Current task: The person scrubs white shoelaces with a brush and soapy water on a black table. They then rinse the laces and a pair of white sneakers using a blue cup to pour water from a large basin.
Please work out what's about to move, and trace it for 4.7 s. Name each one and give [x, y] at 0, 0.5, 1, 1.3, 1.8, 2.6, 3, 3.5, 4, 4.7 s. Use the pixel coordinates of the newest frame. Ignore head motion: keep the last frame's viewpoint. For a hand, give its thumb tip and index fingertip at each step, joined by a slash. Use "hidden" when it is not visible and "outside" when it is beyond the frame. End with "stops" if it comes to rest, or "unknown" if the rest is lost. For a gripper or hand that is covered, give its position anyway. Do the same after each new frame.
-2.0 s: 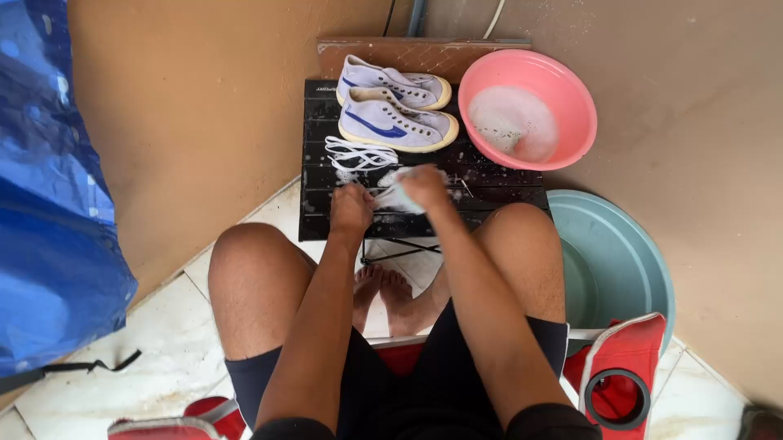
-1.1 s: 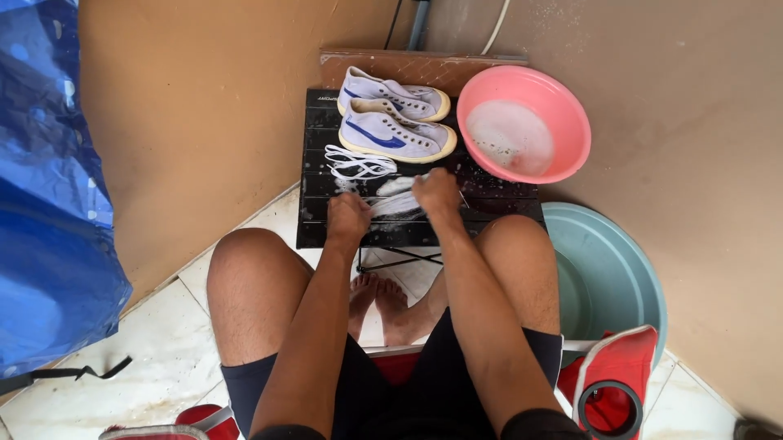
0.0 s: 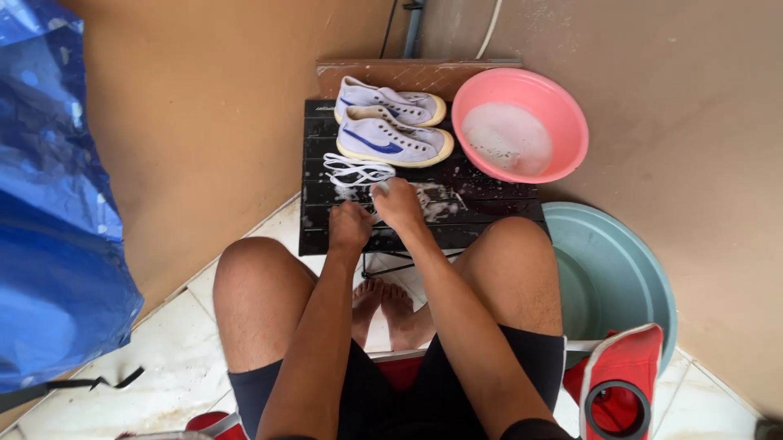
pale green scrub brush: [380, 191] [430, 204] [449, 183] [377, 203] [400, 193] [382, 203] [377, 205] [391, 194] [419, 182] [374, 199]
white shoelace: [422, 199] [399, 208] [402, 205] [424, 200] [390, 212] [426, 195] [427, 195] [380, 206] [396, 204] [426, 197]
right hand: [378, 186]/[381, 193] [427, 176]/[435, 187] [442, 169]/[450, 179] [364, 211]/[371, 213] [389, 193]/[400, 196] [369, 205]/[381, 207] [364, 204]/[377, 207] [380, 193]/[387, 193] [415, 186]/[423, 186] [361, 197]/[365, 201]

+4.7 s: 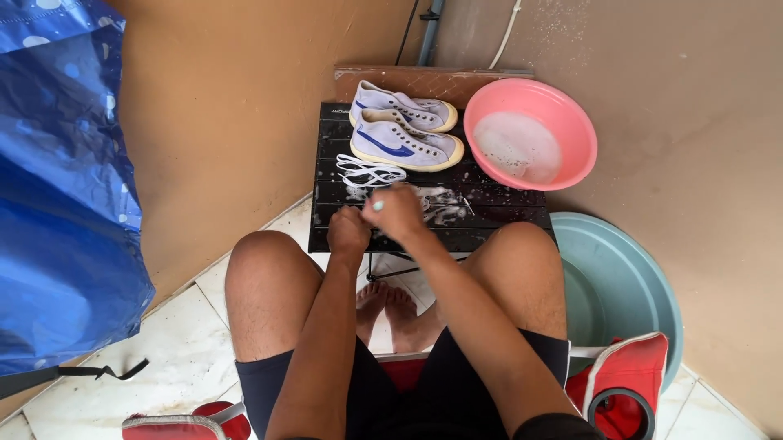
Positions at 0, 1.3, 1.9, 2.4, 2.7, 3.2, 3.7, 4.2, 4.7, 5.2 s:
pale green scrub brush: [378, 205] [415, 181] [366, 205] [364, 209] [404, 184] [383, 196] [364, 206] [365, 206] [375, 206] [407, 193]
white shoelace: [429, 205] [387, 207] [416, 199] [413, 202] [382, 210] [373, 215] [415, 203] [411, 200] [369, 217] [386, 210]
left hand: [366, 224]/[362, 224] [361, 217]/[356, 220] [354, 213]/[349, 222] [357, 216]/[349, 221] [363, 216]/[357, 220] [367, 217]/[358, 222] [359, 218]/[348, 222] [356, 215]/[346, 222] [363, 219]/[357, 223] [365, 218]/[354, 224]
right hand: [365, 203]/[369, 208] [409, 180]/[410, 180] [355, 200]/[361, 205] [353, 207]/[359, 213] [398, 180]/[401, 184] [370, 199]/[374, 199] [352, 202]/[354, 206] [353, 205]/[359, 210] [368, 206]/[368, 214] [403, 185]/[409, 195]

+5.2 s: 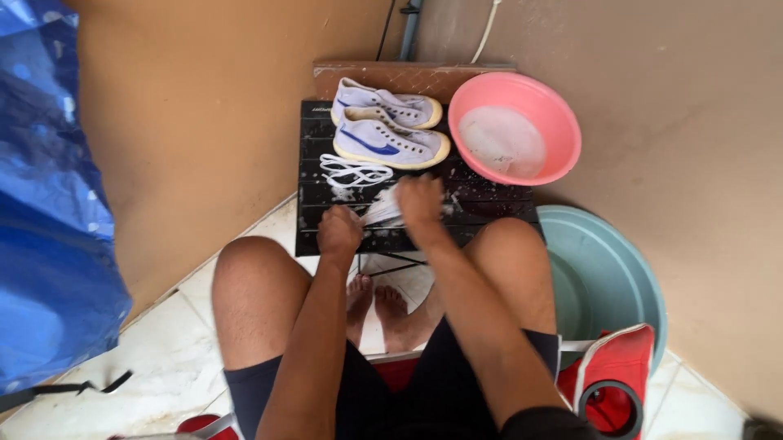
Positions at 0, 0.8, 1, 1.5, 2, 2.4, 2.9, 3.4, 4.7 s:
pale green scrub brush: [403, 192] [382, 199] [406, 184] [376, 203] [418, 157] [522, 126] [524, 147] [525, 168] [525, 168]
white shoelace: [382, 209] [371, 214] [388, 208] [427, 200] [396, 203] [397, 207] [414, 210] [394, 220] [400, 226]
left hand: [361, 218]/[350, 224] [364, 214]/[349, 221] [364, 215]/[351, 222] [361, 213]/[351, 221] [369, 219]/[361, 223] [373, 227]/[354, 223] [404, 210]/[401, 206] [374, 235]/[365, 228] [387, 230]/[377, 223]
right hand: [399, 184]/[405, 193] [376, 202]/[381, 206] [403, 183]/[408, 190] [368, 204]/[370, 205] [423, 129]/[425, 145] [511, 122]/[526, 126] [490, 135]/[494, 134] [401, 207]/[420, 187] [420, 217]/[414, 206]

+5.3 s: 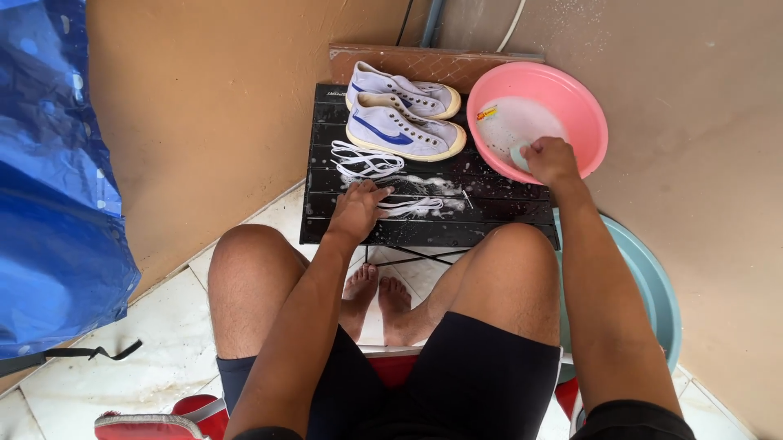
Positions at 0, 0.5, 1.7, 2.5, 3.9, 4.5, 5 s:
pale green scrub brush: [521, 155] [408, 178] [433, 167] [392, 197] [433, 178] [413, 178] [383, 190]
white shoelace: [410, 205] [409, 204] [410, 202] [379, 202] [406, 196] [397, 197] [431, 198]
left hand: [386, 214]/[388, 193] [390, 201]/[385, 187] [402, 215]/[397, 194] [381, 201]/[374, 203] [381, 194]/[372, 197] [382, 197]/[368, 198] [373, 192]/[358, 195]
right hand: [525, 148]/[529, 151] [412, 164]/[411, 175] [424, 168]/[435, 166] [383, 192]/[390, 195] [427, 178]/[437, 187] [406, 170]/[411, 179] [375, 182]/[383, 196]

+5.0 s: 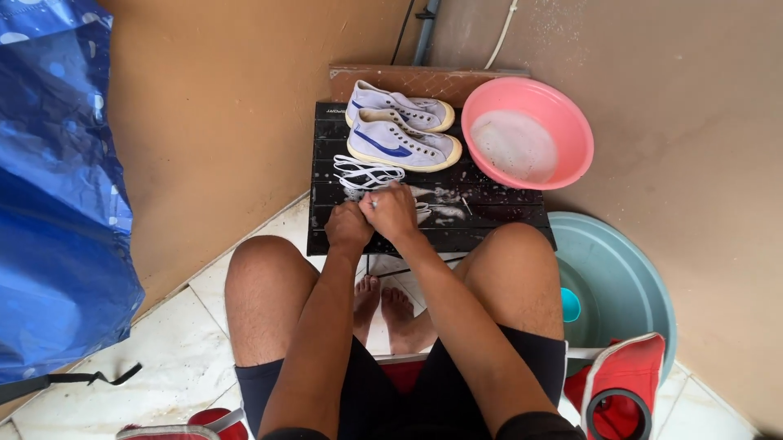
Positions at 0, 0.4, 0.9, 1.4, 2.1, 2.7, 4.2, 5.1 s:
pale green scrub brush: [374, 203] [374, 202] [398, 200] [425, 185] [371, 194] [429, 185] [377, 200] [539, 163]
white shoelace: [421, 210] [421, 213] [382, 213] [398, 204] [417, 197] [400, 205] [383, 215] [399, 213]
left hand: [364, 206]/[349, 209] [369, 215]/[354, 216] [367, 204]/[354, 210] [377, 210]/[357, 210] [365, 207]/[354, 209] [378, 206]/[361, 208] [354, 200]/[348, 211] [373, 219]/[361, 221]
right hand: [366, 196]/[374, 209] [365, 196]/[372, 209] [391, 193]/[392, 205] [429, 176]/[435, 191] [365, 189]/[375, 201] [429, 178]/[438, 192] [379, 194]/[376, 202] [493, 133]/[510, 120]

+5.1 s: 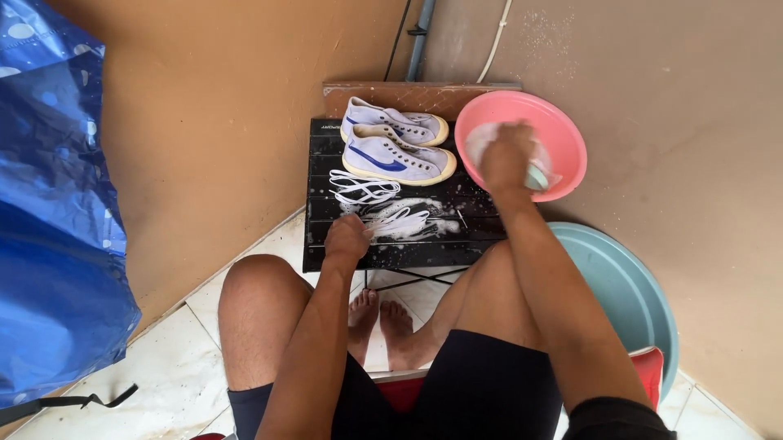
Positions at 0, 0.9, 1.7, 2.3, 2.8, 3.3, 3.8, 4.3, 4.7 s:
pale green scrub brush: [536, 177] [536, 177] [536, 177] [536, 177] [520, 169] [505, 161] [393, 214] [422, 205] [406, 205]
white shoelace: [398, 224] [386, 229] [386, 212] [395, 228] [410, 228] [406, 227] [382, 222] [395, 221] [389, 222]
left hand: [372, 230]/[361, 232] [378, 230]/[365, 225] [370, 211]/[372, 210] [372, 221]/[369, 242] [383, 239]/[380, 225] [383, 236]/[380, 226] [386, 224]/[382, 220] [377, 227]/[370, 230] [375, 227]/[370, 233]
right hand: [487, 144]/[504, 131] [405, 233]/[409, 226] [391, 218]/[392, 216] [408, 220]/[414, 220] [501, 150]/[514, 150] [503, 159]/[513, 153] [380, 201]/[398, 206] [409, 203]/[427, 204] [391, 205]/[410, 204]

